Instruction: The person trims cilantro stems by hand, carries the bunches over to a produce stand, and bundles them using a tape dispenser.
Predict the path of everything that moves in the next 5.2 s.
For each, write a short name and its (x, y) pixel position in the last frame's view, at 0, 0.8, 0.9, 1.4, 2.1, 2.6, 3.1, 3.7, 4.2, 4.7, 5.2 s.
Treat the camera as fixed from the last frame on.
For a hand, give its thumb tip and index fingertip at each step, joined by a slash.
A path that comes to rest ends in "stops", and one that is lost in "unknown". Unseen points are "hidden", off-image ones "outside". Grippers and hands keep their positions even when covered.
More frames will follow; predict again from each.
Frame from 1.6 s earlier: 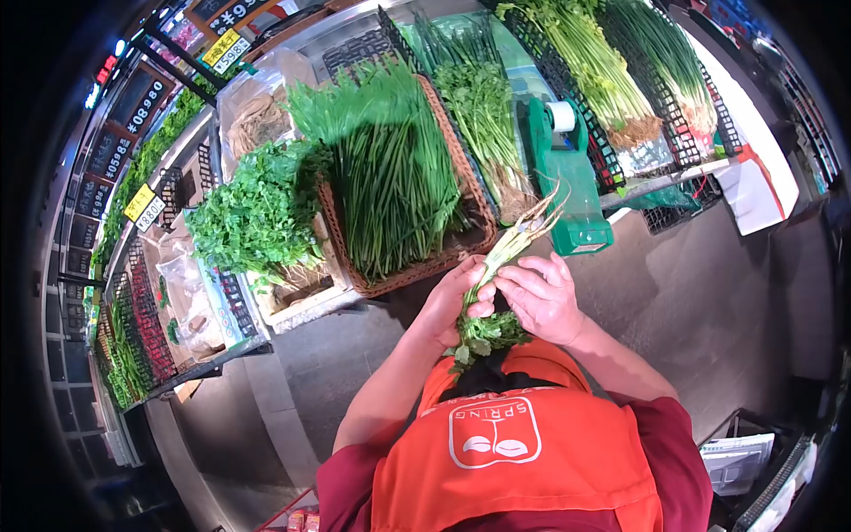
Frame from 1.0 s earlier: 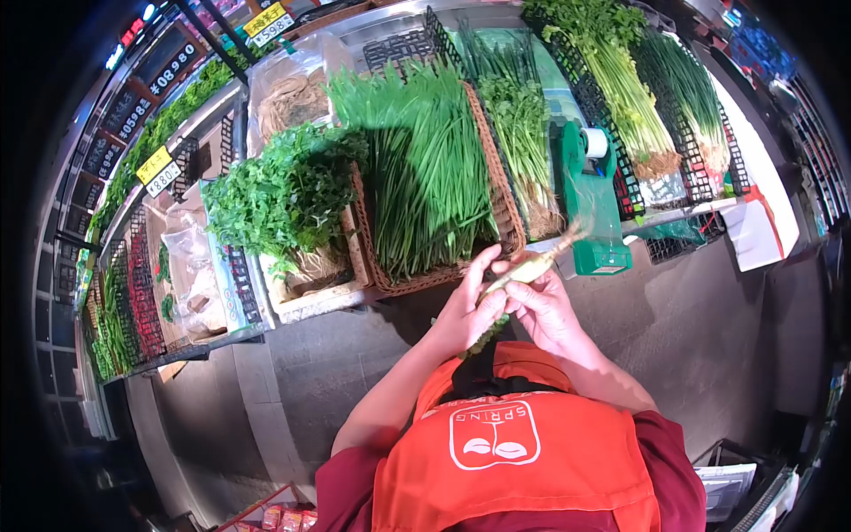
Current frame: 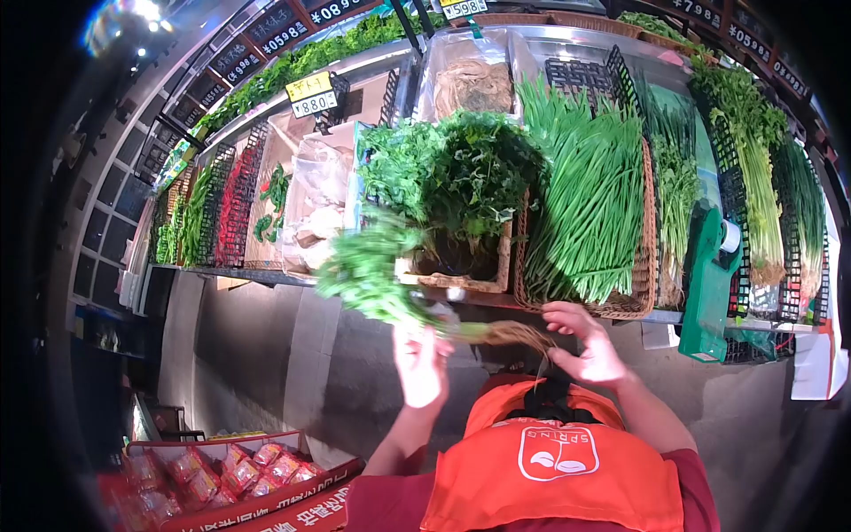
taped cilantro bunch: (403, 301) (394, 203) (392, 202) (392, 188) hidden hidden hidden hidden hidden hidden hidden
cilantro bunch with long roots: hidden hidden hidden hidden (678, 211) (686, 207) (667, 208) (706, 194) (696, 167) (642, 59) (665, 216)
loose pile of cilantro: (675, 206) (675, 206) (675, 206) (675, 206) (675, 206) (675, 206) (675, 206) (676, 209) (676, 211) (696, 206) (704, 203)
left hand: (429, 329)/(421, 317) (410, 235)/(401, 223) (411, 236)/(400, 221) (401, 237)/(393, 217) (374, 264)/(361, 250) (624, 255)/(628, 242) (667, 257)/(665, 253) (702, 208)/(730, 198) (697, 172)/(707, 163) (612, 1)/(616, 2) (686, 203)/(685, 193)
right hand: (553, 352)/(548, 319) (570, 328)/(568, 319) (570, 326)/(569, 317) (583, 315)/(582, 310) (672, 255)/(692, 244) (685, 235)/(684, 231) (650, 243)/(656, 222) (708, 214)/(700, 218) (658, 240)/(673, 226) (691, 219)/(688, 230) (699, 228)/(692, 219)

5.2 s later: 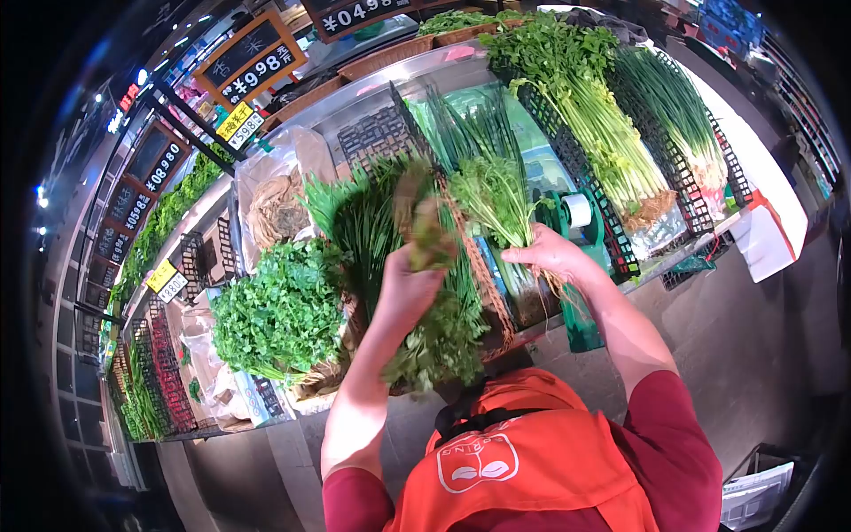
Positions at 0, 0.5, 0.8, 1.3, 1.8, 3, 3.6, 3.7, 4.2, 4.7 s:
cilantro bunch with long roots: (431, 286) (490, 267) (407, 258) (310, 379) (391, 340) (426, 369) (508, 376) (523, 384) (502, 377) (581, 405)
loose pile of cilantro: (505, 215) (516, 258) (523, 236) (506, 196) (511, 223) stops
left hand: (452, 256)/(450, 243) (488, 258)/(496, 244) (381, 225)/(391, 210) (254, 344)/(268, 335) (391, 322)/(392, 304) (426, 359)/(434, 343) (480, 337)/(486, 326) (500, 343)/(506, 325) (496, 345)/(501, 331) (585, 398)/(591, 371)
right hand: (502, 252)/(500, 240) (525, 277)/(519, 281) (564, 232)/(548, 267) (511, 227)/(514, 215) (389, 319)/(391, 301) (430, 361)/(435, 342) (705, 363)/(702, 361) (733, 368)/(730, 363) (738, 365)/(739, 361) (594, 392)/(592, 371)

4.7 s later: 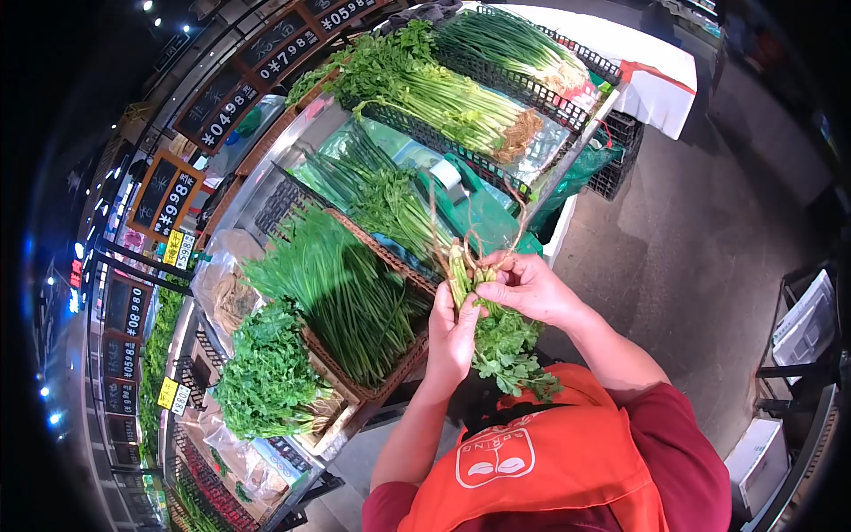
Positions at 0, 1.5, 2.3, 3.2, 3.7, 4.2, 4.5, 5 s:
cilantro bunch with long roots: (481, 306) (505, 306) (481, 302) (481, 294) (480, 306) (464, 312) (452, 321) (436, 333)
left hand: (476, 296)/(472, 274) (490, 295)/(491, 276) (434, 282)/(429, 262) (495, 293)/(473, 261) (478, 294)/(482, 278) (476, 304)/(467, 295) (471, 316)/(460, 294) (451, 349)/(459, 329)
right hand: (481, 288)/(475, 274) (518, 267)/(516, 266) (511, 264)/(513, 259) (489, 284)/(485, 268) (483, 286)/(479, 279) (462, 299)/(454, 284) (453, 300)/(454, 296) (440, 305)/(441, 303)

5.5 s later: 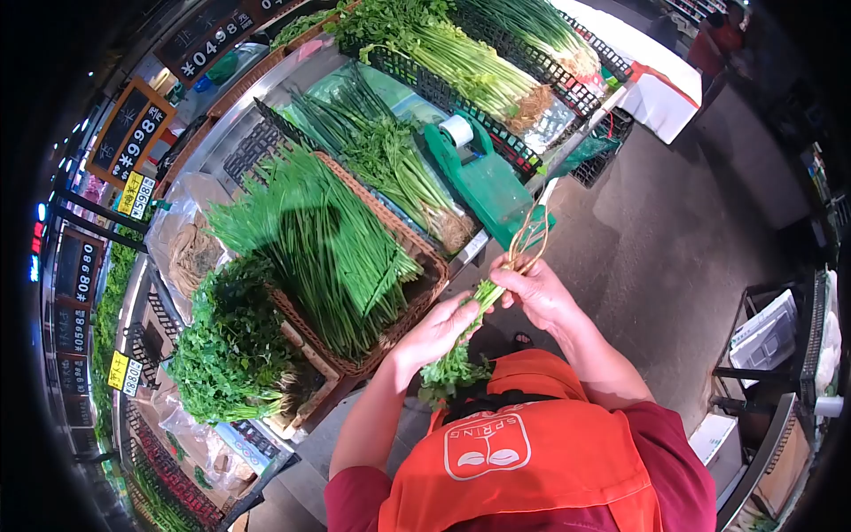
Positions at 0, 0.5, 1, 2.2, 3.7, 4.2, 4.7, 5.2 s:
cilantro bunch with long roots: (479, 306) (515, 263) (483, 260) (546, 226) (555, 296) (548, 309) (537, 310) (543, 274)
left hand: (479, 305)/(487, 308) (524, 269)/(512, 267) (479, 240)/(491, 247) (553, 234)/(541, 226) (565, 298)/(557, 292) (558, 307)/(551, 301) (546, 300)/(536, 305) (545, 269)/(542, 277)
right hand: (495, 273)/(495, 272) (527, 237)/(518, 236) (521, 205)/(506, 203) (576, 226)/(575, 218) (538, 243)/(535, 250) (538, 239)/(534, 248) (538, 246)/(536, 255) (567, 298)/(562, 294)

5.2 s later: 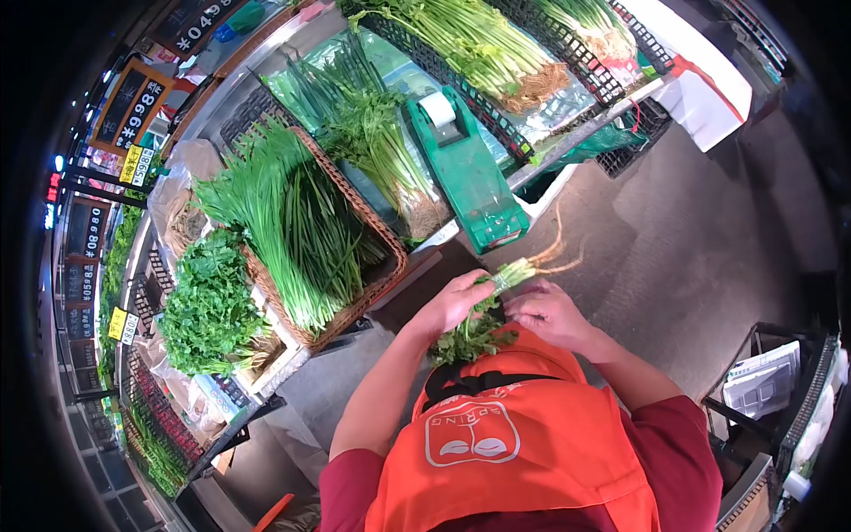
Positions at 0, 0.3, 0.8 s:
cilantro bunch with long roots: (495, 287) (506, 315) (492, 326)
strip of clear tape: (503, 285) (507, 296) (488, 296)
left hand: (494, 284)/(495, 289) (507, 317)/(508, 325) (500, 327)/(498, 322)
right hand: (518, 319)/(513, 314) (523, 300)/(502, 284) (562, 250)/(557, 244)

